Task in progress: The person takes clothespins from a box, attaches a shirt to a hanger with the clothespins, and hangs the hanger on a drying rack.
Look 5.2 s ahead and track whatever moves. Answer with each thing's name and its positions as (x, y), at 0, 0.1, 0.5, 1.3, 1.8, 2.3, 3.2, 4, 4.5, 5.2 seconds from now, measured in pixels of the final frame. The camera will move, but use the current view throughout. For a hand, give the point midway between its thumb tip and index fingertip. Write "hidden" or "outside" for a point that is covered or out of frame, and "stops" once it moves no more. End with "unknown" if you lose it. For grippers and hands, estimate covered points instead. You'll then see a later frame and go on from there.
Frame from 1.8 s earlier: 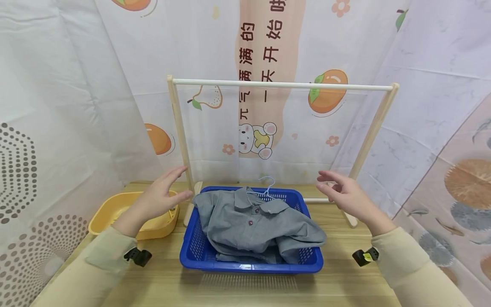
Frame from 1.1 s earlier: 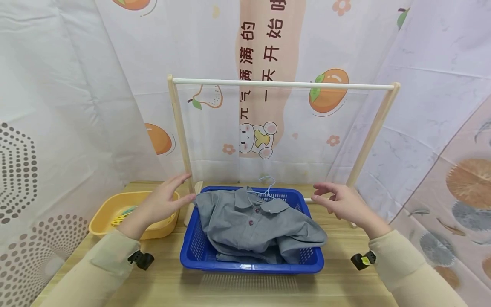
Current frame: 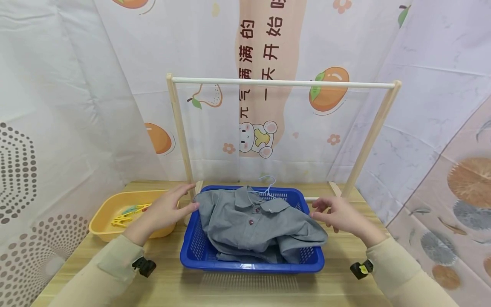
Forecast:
right hand: (311, 214) (311, 216) (312, 222) (315, 231) (316, 235) (318, 234) (315, 230) (315, 227) (317, 219) (318, 214)

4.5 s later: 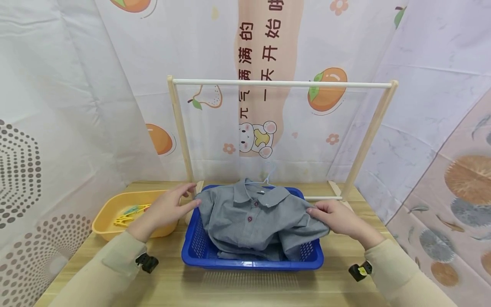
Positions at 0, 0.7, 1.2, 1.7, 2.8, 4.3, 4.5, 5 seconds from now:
gray shirt on a light blue hanger: (255, 220) (255, 218) (254, 217) (254, 216) (261, 204) (264, 199) stops
left hand: (196, 194) (196, 192) (196, 192) (194, 192) (186, 183) (182, 177) (179, 177) (169, 177)
right hand: (316, 218) (317, 212) (317, 209) (315, 206) (332, 193) (337, 189) stops

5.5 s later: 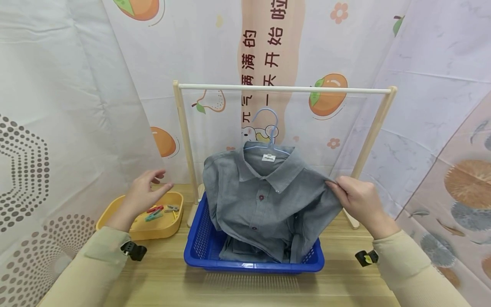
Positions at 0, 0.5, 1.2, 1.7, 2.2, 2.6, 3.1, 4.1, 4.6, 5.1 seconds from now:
left hand: (164, 179) (154, 182) (146, 190) (140, 197) (139, 207) (147, 214) (156, 218) (157, 219) (153, 221) (152, 222)

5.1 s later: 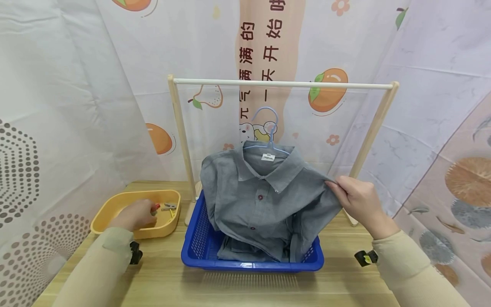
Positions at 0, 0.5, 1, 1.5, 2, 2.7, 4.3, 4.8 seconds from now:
left hand: (148, 221) (146, 220) (147, 223) (148, 222) (151, 218) (155, 208) (159, 188) (160, 187)

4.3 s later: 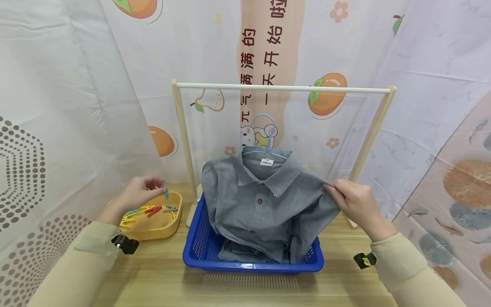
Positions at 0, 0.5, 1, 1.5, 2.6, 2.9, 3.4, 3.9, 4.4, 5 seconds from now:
teal clothespin: (166, 192) (168, 189) (168, 190) (166, 189) (168, 176) (168, 173) (173, 170) (177, 166) (180, 162) (185, 160)
left hand: (161, 189) (162, 189) (162, 189) (160, 189) (157, 176) (159, 173) (164, 169) (168, 166) (171, 161) (174, 159)

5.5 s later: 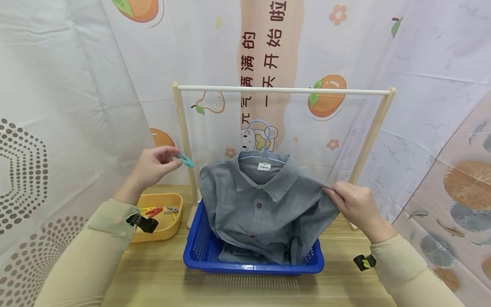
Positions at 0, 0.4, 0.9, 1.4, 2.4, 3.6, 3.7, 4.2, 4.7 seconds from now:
teal clothespin: (186, 160) (189, 161) (193, 159) (196, 159) (203, 161) (205, 167) stops
left hand: (177, 159) (179, 159) (183, 158) (185, 158) (193, 160) (198, 165) stops

